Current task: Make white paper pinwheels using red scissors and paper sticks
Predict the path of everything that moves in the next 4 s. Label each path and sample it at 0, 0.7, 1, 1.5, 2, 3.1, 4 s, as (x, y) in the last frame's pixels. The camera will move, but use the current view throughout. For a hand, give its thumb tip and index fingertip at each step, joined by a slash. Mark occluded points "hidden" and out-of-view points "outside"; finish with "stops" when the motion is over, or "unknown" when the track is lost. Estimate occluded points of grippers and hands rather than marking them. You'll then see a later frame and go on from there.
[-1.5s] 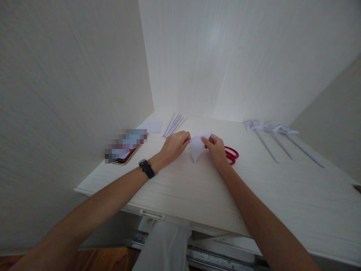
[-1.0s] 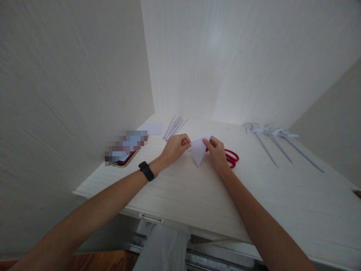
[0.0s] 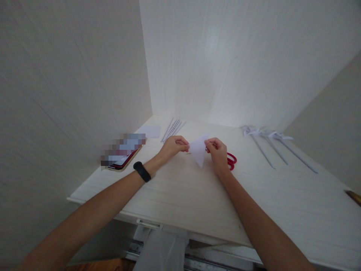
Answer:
white paper square: (199, 150) (197, 151) (197, 151) (197, 152) (197, 152) (187, 142) (186, 140)
left hand: (190, 148)/(188, 146) (190, 148)/(187, 147) (190, 148)/(187, 146) (190, 149)/(187, 148) (190, 149)/(187, 147) (186, 135)/(182, 130) (185, 131)/(181, 128)
right hand: (205, 140)/(206, 144) (206, 140)/(207, 143) (206, 140)/(207, 143) (207, 139)/(208, 141) (208, 139)/(209, 142) (199, 145)/(200, 146) (199, 142)/(201, 146)

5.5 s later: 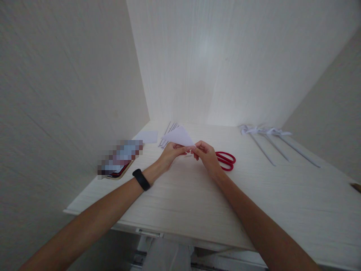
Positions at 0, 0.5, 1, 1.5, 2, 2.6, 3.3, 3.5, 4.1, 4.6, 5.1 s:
white paper square: (180, 136) (180, 136) (182, 134) (184, 132) (188, 130) (175, 136) (167, 131) (166, 128) (164, 125) stops
red-handled scissors: (222, 159) (222, 159) (222, 159) (222, 159) (222, 159) (222, 159) (218, 158) (217, 159) (205, 148) (191, 149) (188, 152)
left hand: (192, 147)/(192, 149) (192, 147)/(188, 150) (186, 143)/(182, 145) (175, 134)/(172, 136) (159, 128)/(158, 129) (188, 145)/(185, 145) (182, 140)/(180, 140) (182, 138)/(180, 139) stops
right hand: (191, 146)/(194, 151) (190, 146)/(194, 150) (191, 145)/(195, 150) (193, 144)/(196, 148) (197, 143)/(199, 148) (193, 144)/(192, 147) (225, 156)/(222, 157) (223, 159)/(220, 161) (207, 151)/(207, 153) (189, 149)/(193, 153) (187, 148)/(194, 159)

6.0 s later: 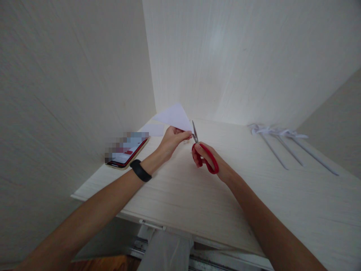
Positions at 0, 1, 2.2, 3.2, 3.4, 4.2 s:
left hand: (194, 133)/(191, 132) (195, 134)/(192, 135) (195, 135)/(191, 136) (193, 132)/(192, 137) (193, 132)/(192, 137) (196, 135)/(193, 142)

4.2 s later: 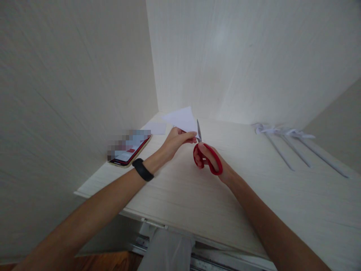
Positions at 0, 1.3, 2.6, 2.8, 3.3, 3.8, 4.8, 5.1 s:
left hand: (199, 133)/(196, 141) (197, 132)/(194, 134) stops

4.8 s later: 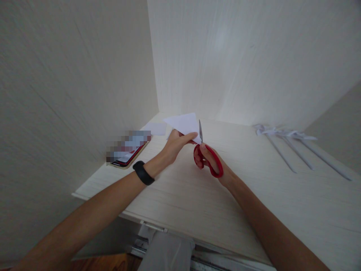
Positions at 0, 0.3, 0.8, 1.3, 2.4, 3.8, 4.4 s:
white paper square: (186, 124) (186, 124) (186, 124) (186, 124) (187, 125) (200, 139) (206, 146)
red-handled scissors: (205, 151) (204, 151) (205, 151) (203, 151) (204, 151) (230, 149) (231, 150)
left hand: (198, 133)/(197, 135) (199, 133)/(196, 136) (200, 133)/(195, 138) (199, 133)/(196, 135) (199, 134)/(197, 136) (211, 153)/(210, 150) (216, 160)/(213, 162)
right hand: (200, 142)/(199, 158) (200, 141)/(198, 157) (201, 141)/(197, 157) (201, 142)/(195, 158) (200, 143)/(198, 160) (233, 150)/(235, 150) (235, 150)/(238, 148)

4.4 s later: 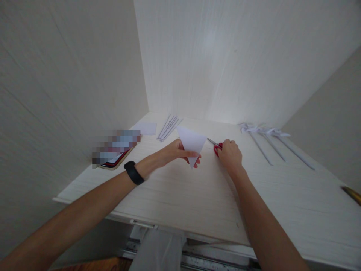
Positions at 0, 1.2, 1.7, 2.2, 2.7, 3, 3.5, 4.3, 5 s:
white paper square: (192, 143) (194, 138) (198, 138) (193, 135) (194, 136) (192, 139) (195, 144) (197, 147) (192, 144)
red-handled scissors: (218, 147) (226, 151) stops
left hand: (202, 156)/(199, 158) (192, 152)/(191, 141) (195, 144)/(195, 147) (190, 138)/(192, 144) (191, 140)/(191, 143) (191, 148)/(191, 147) (192, 151)/(190, 150) (193, 146)/(191, 145) (188, 141)/(187, 142)
right hand: (221, 147)/(224, 145) (198, 139)/(205, 147) (201, 137)/(206, 147) (194, 142)/(201, 150) (200, 141)/(200, 144) (198, 141)/(198, 140) (198, 141)/(196, 139) stops

